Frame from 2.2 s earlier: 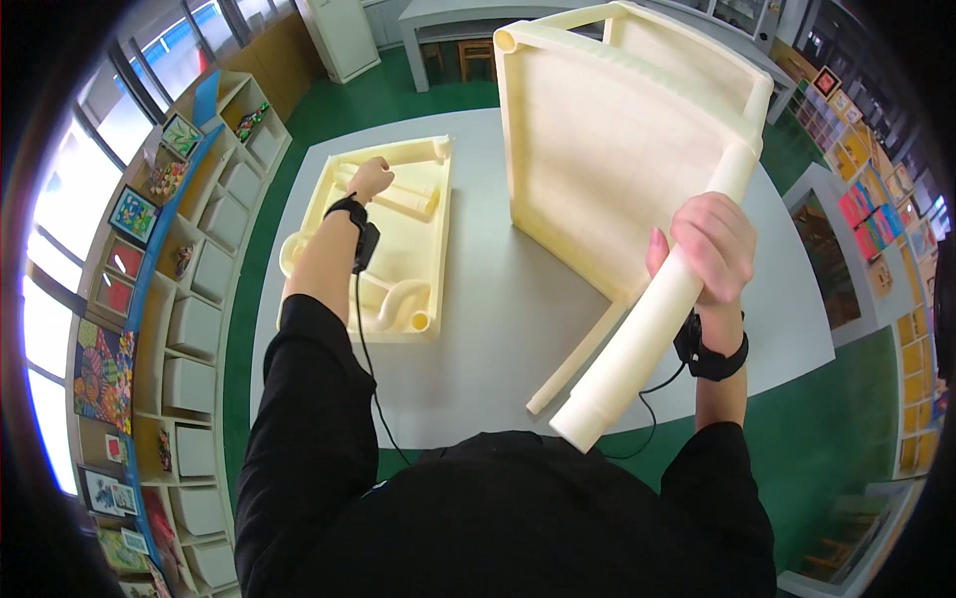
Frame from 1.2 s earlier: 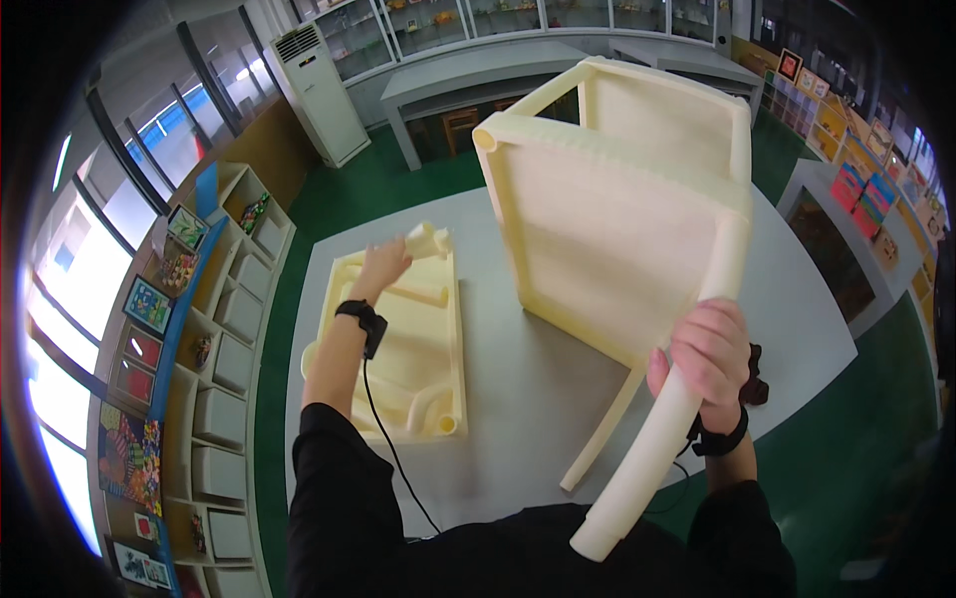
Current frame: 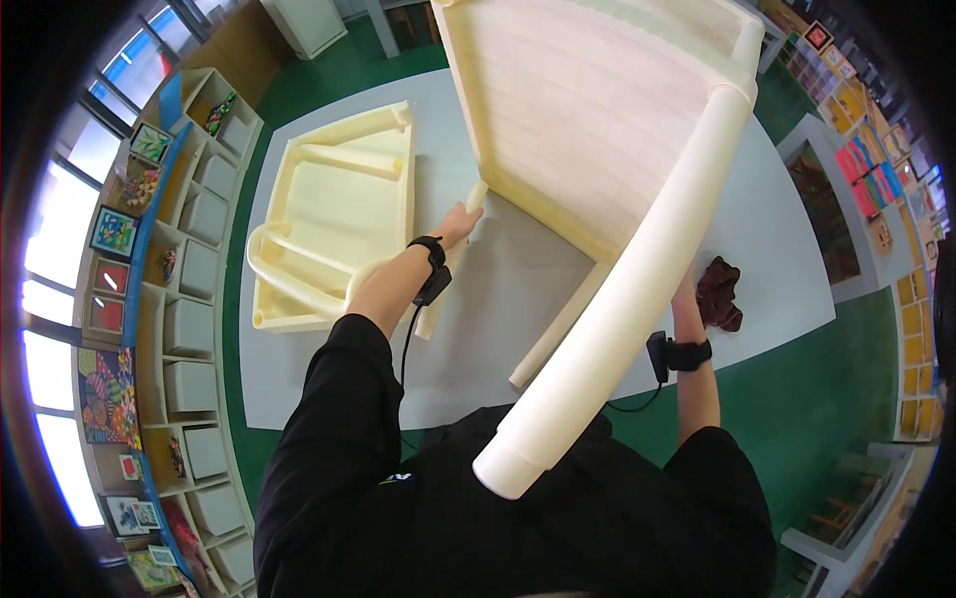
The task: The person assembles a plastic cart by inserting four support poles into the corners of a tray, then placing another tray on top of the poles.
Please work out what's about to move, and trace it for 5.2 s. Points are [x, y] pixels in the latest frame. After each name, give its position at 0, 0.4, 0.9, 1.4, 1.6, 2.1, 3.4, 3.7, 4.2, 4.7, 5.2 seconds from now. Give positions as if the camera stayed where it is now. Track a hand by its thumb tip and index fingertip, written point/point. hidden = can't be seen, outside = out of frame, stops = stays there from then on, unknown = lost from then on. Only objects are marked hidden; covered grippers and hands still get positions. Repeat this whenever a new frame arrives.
cream plastic cart frame with trays and attached poles: [580, 123] [591, 114] [596, 114] [600, 113] [599, 112] [593, 109] [589, 128] [589, 128] [589, 125] [588, 127] [602, 129]
cream plastic support pole: [451, 262] [462, 244] [469, 253] [464, 239] [464, 238] [467, 237] [478, 251] [479, 252] [482, 258] [483, 256] [483, 249]
left hand: [480, 211]/[464, 213] [485, 210]/[472, 210] [489, 220]/[477, 215] [482, 212]/[475, 204] [485, 210]/[476, 203] [495, 200]/[481, 202] [460, 288]/[449, 273] [457, 305]/[451, 280] [466, 309]/[467, 282] [468, 301]/[468, 272] [464, 293]/[462, 264]
right hand: [640, 241]/[689, 203] [666, 213]/[675, 190] [660, 211]/[661, 186] [658, 211]/[659, 193] [655, 212]/[655, 195] [662, 208]/[662, 198] [595, 291]/[592, 294] [458, 184]/[464, 180] [492, 8]/outside [490, 11]/[522, 0] [518, 17]/[524, 8]

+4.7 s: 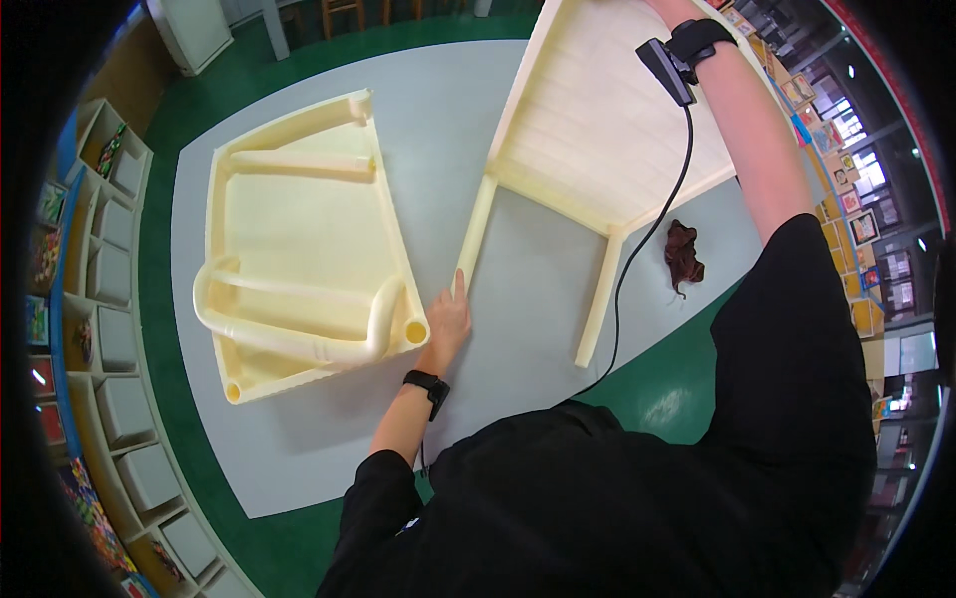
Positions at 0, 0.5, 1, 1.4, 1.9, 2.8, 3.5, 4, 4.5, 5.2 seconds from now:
cream plastic cart frame with trays and attached poles: [600, 112] [607, 113] [604, 112] [603, 109] [608, 109] [614, 107] [615, 102] [617, 107] [628, 108] [609, 110]
cream plastic support pole: [469, 251] [470, 243] [472, 239] [475, 240] [469, 240] [477, 227] [482, 224] [479, 229] [504, 236] [498, 51]
left hand: [465, 303]/[462, 271] [462, 295]/[457, 264] [471, 285]/[455, 272] [475, 284]/[459, 276] [467, 277]/[452, 275] [474, 264]/[461, 262] [481, 267]/[466, 264] [475, 274]/[460, 264] [492, 292]/[476, 275] [475, 136]/[445, 116]
right hand: outside outside outside outside outside outside outside outside [595, 14]/outside [606, 11]/outside

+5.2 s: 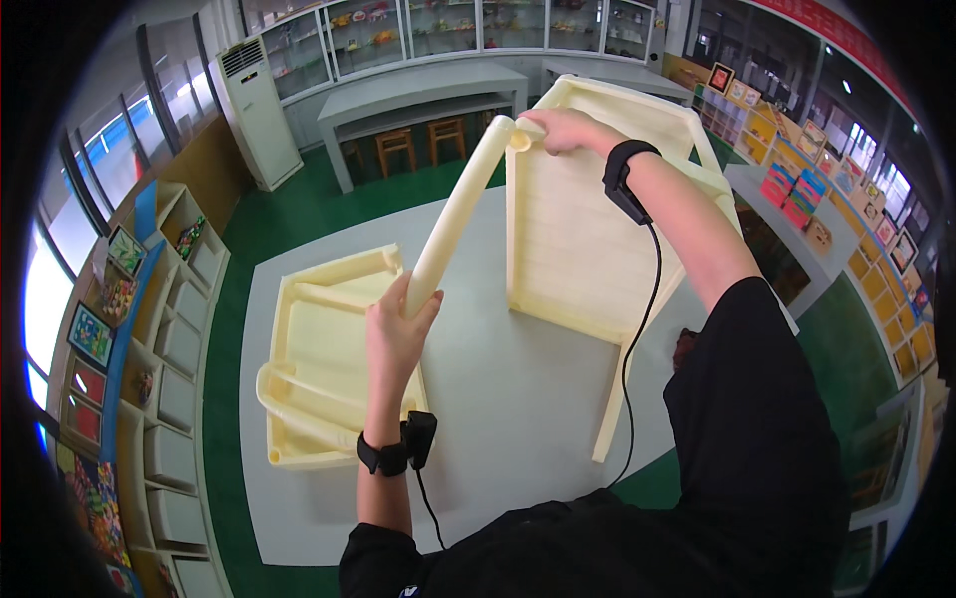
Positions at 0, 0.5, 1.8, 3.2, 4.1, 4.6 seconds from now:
cream plastic support pole: [448, 224] [461, 221] [467, 201] [466, 193] [468, 206] [462, 211]
left hand: [436, 292]/[420, 277] [449, 283]/[434, 280] [466, 243]/[441, 250] [420, 259]/[422, 242] [444, 258]/[419, 244] [340, 287]/[341, 276]
right hand: [558, 151]/[522, 124] [557, 147]/[524, 118] [557, 142]/[532, 127] [548, 140]/[537, 131] [547, 134]/[527, 122] [560, 133]/[529, 110]

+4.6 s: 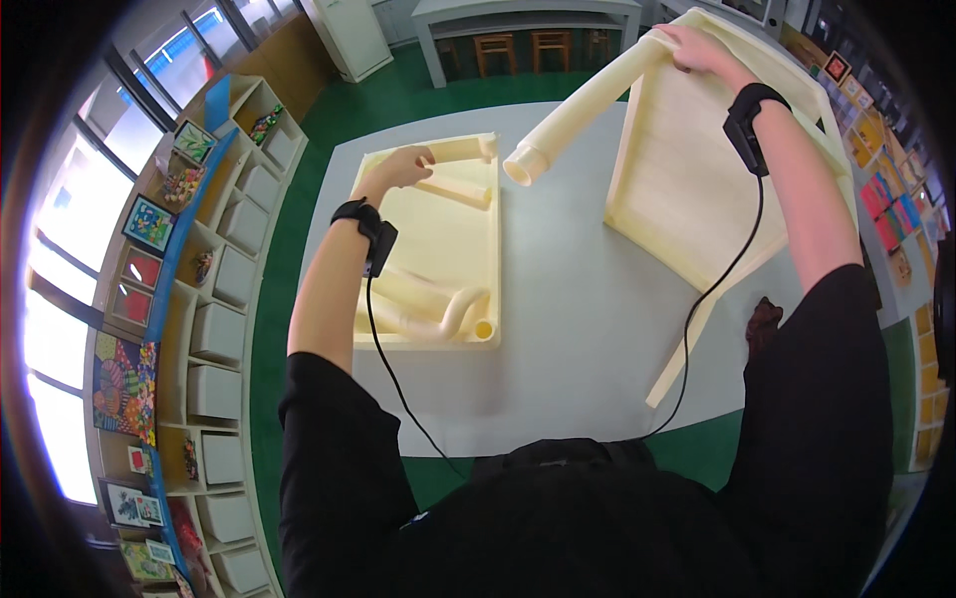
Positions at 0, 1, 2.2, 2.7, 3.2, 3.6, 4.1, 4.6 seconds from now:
cream plastic cart frame with trays and attached poles: [702, 176] [704, 175] [711, 185] [711, 185] [711, 185] [711, 187] [721, 181] [718, 152]
cream plastic support pole: [580, 108] [604, 114] [573, 116] [573, 116] [573, 116] [574, 119] [563, 69] hidden
cream plastic support pole: [441, 187] [398, 131] [565, 342] [558, 340] [552, 353] [544, 337] [525, 346] [520, 350]
left hand: [428, 168]/[431, 157] [431, 126]/[428, 112] [573, 334]/[566, 339] [570, 342]/[564, 341] [573, 366]/[566, 362] [556, 358]/[549, 363] [533, 356]/[528, 365] [536, 350]/[531, 360]
right hand: [686, 59]/[655, 28] [699, 64]/[678, 42] unknown

